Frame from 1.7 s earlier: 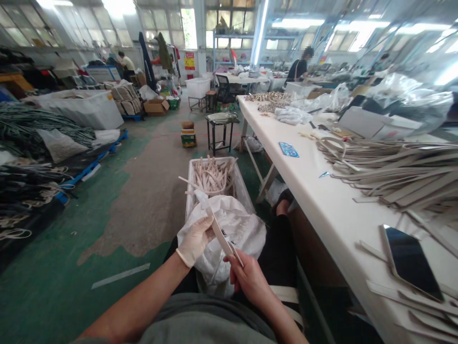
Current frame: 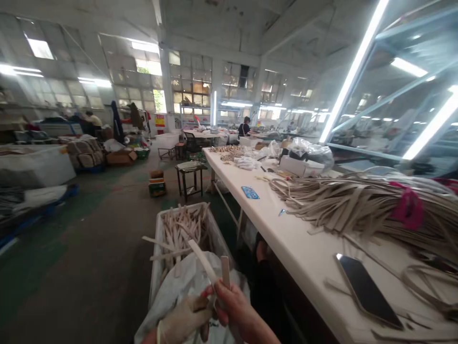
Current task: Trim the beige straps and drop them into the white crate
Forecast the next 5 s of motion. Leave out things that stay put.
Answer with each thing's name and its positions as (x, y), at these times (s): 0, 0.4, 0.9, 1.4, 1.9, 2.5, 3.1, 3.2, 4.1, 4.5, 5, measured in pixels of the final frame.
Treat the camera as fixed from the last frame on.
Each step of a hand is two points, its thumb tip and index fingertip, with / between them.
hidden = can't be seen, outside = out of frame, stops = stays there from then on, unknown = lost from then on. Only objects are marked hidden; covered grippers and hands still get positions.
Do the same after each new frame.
beige strap: (205, 263) (223, 232) (219, 223) (189, 293) (193, 284) (188, 286) (210, 311) (206, 322) (197, 332) (203, 320) (195, 312)
bunch of beige straps: (225, 272) (240, 239) (233, 229) (207, 290) (209, 284) (209, 293) outside outside outside outside (219, 331)
clear plastic sleeve: (212, 302) (216, 236) (210, 257) hidden hidden hidden hidden hidden hidden hidden hidden
clear plastic sleeve: hidden hidden hidden hidden hidden hidden (185, 278) (186, 280) (183, 285) (185, 288) (177, 280)
white woven sack: (190, 296) (194, 325) stops
left hand: (217, 312)/(219, 326) (171, 318)/(165, 337) (176, 338)/(169, 342) (190, 331)/(175, 340) (187, 324)/outside (197, 340)/outside (181, 273)/(181, 278) (182, 273)/(182, 278) (182, 281)/(184, 283) (186, 285)/(186, 289) (190, 297)/(190, 302)
right hand: (216, 277)/(206, 295) (227, 247)/(223, 253) (221, 235)/(215, 241) (196, 301)/(191, 314) (197, 295)/(194, 309) (198, 302)/(195, 314) outside outside outside outside (208, 335)/outside

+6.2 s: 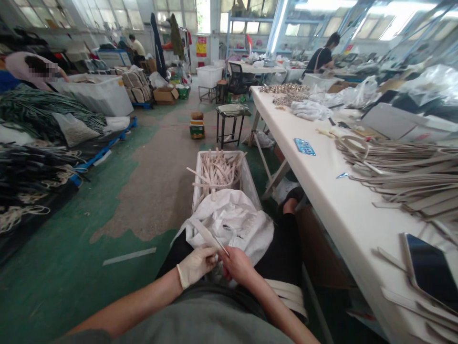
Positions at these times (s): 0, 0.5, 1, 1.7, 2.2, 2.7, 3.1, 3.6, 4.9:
beige strap: (208, 237) (206, 235) (214, 231) (206, 244) (213, 240) (217, 236) (213, 238) (204, 242) (247, 252)
bunch of beige straps: (223, 248) (220, 244) (227, 240) (221, 251) (230, 251) (233, 244) (234, 240) (248, 275) (278, 231)
clear plastic sleeve: (192, 224) (176, 226) (188, 211) (172, 232) (188, 224) (202, 224) (205, 230) (201, 233) (235, 252)
left hand: (217, 249)/(214, 247) (212, 242)/(209, 242) (211, 229)/(207, 227) (204, 241)/(199, 243) (206, 234)/(202, 235) (210, 227)/(205, 227) (232, 256)/(231, 253) (198, 197)/(199, 197) (235, 255)/(239, 255)
right hand: (220, 252)/(220, 265) (216, 248)/(216, 260) (221, 242)/(220, 252) (216, 255)/(217, 266) (226, 253)/(229, 265) (229, 246)/(230, 259) (229, 241)/(225, 247) (240, 275)/(241, 287) (257, 233)/(259, 244)

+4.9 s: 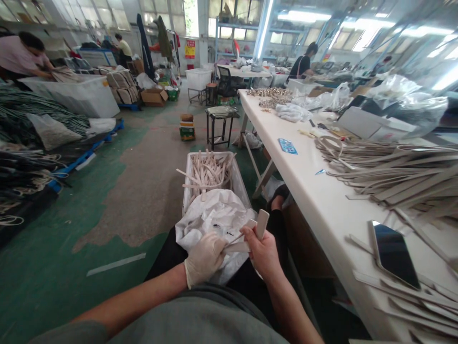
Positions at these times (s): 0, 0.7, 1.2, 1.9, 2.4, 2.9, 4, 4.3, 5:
beige strap: (235, 247) (210, 221) (225, 176) hidden hidden hidden hidden hidden hidden
bunch of beige straps: (262, 225) (282, 231) (267, 205) (269, 232) (240, 207) (263, 194) (264, 216) (254, 212) (233, 235)
clear plastic sleeve: (223, 248) (203, 202) hidden hidden hidden hidden hidden hidden hidden
clear plastic sleeve: hidden hidden hidden hidden (236, 194) (253, 196) (269, 186) (252, 186) (230, 233)
left hand: (223, 251)/(228, 251) (207, 190)/(210, 184) (214, 169)/(214, 174) (206, 210)/(204, 214) (225, 217)/(227, 214) (222, 224)/(224, 203) (205, 249)/(196, 252) (210, 221)/(210, 222) (239, 246)/(241, 241)
right hand: (243, 227)/(246, 238) (270, 231)/(267, 234) (262, 210)/(258, 212) (259, 236)/(254, 239) (228, 213)/(224, 217) (247, 197)/(239, 203) (269, 181)/(267, 183) (259, 189)/(256, 194) (229, 217)/(223, 219)

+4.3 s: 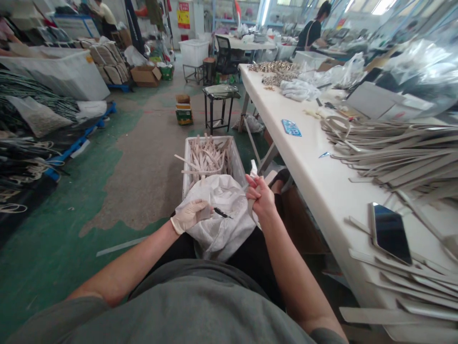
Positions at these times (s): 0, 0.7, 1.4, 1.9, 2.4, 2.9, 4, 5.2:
beige strap: hidden (226, 190) (248, 197) (240, 199) (240, 191) (236, 199) (212, 203) (196, 224)
bunch of beige straps: (254, 196) (234, 219) (246, 215) (239, 215) (235, 204) (231, 211) (210, 190) (198, 210)
clear plastic sleeve: (253, 170) (230, 217) (225, 206) (222, 207) (222, 205) (213, 202) (201, 207) (162, 215)
left hand: (210, 205)/(210, 207) (239, 228)/(241, 224) (211, 190)/(210, 193) (213, 194)/(210, 198) (220, 202)/(221, 204) (213, 194)/(211, 202) (206, 197)/(207, 201) (193, 222)/(190, 223)
right hand: (261, 173)/(257, 178) (230, 201)/(223, 203) (234, 216)/(235, 229) (229, 216)/(225, 225) (226, 208)/(227, 215) (228, 215)/(225, 233) (216, 213)/(218, 222) (205, 226)/(208, 233)

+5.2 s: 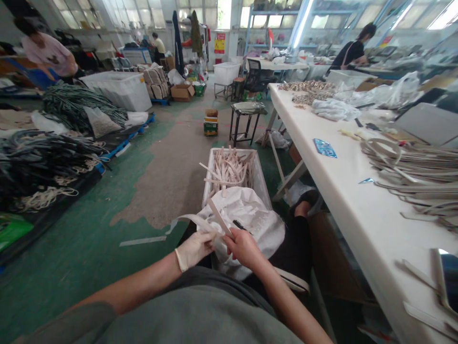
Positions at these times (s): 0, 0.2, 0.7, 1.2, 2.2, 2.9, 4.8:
beige strap: (217, 234) (219, 237) (227, 234) (224, 235) (230, 236) (226, 245) (231, 270)
bunch of beige straps: (220, 220) (224, 222) (239, 222) (246, 227) (261, 228) (256, 246) (325, 274)
clear plastic sleeve: (188, 219) (199, 226) (206, 219) (200, 225) (204, 226) (210, 234) (209, 242)
left hand: (215, 231)/(212, 232) (213, 232)/(209, 235) (217, 226)/(214, 226) (217, 233)/(214, 234) (218, 232)/(217, 232) (203, 224)/(211, 225) (216, 218)/(219, 214)
right hand: (226, 238)/(228, 245) (230, 241)/(231, 250) (238, 241)/(240, 248) (254, 246)/(259, 256) (255, 240)/(253, 235) (251, 251)/(247, 257) (306, 280)/(298, 278)

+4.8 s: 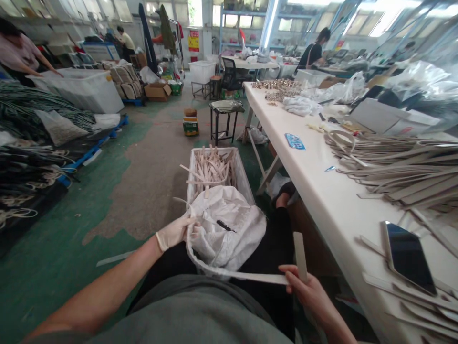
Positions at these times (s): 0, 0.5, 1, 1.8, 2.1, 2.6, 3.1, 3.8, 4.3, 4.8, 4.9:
beige strap: (215, 271) (218, 179) hidden hidden hidden hidden hidden hidden hidden hidden hidden
bunch of beige straps: (301, 258) (275, 187) (266, 220) (241, 194) (234, 202) (242, 198) (235, 195) (232, 200) (233, 195) (234, 231) (233, 230)
clear plastic sleeve: (191, 247) (213, 162) hidden hidden hidden hidden hidden hidden hidden hidden hidden
clear plastic sleeve: hidden hidden hidden (214, 245) (185, 258) (226, 238) hidden hidden hidden (222, 205) (221, 206)
left hand: (197, 220)/(200, 216) (223, 158)/(214, 152) unknown
right hand: (284, 267)/(279, 266) (265, 198)/(264, 195) (257, 228)/(251, 230) (225, 208)/(221, 211) (229, 220)/(220, 222) (230, 212)/(225, 216) (228, 207)/(223, 211) (229, 207)/(225, 212) (231, 204)/(227, 209) (231, 242)/(232, 267) (229, 243)/(229, 268)

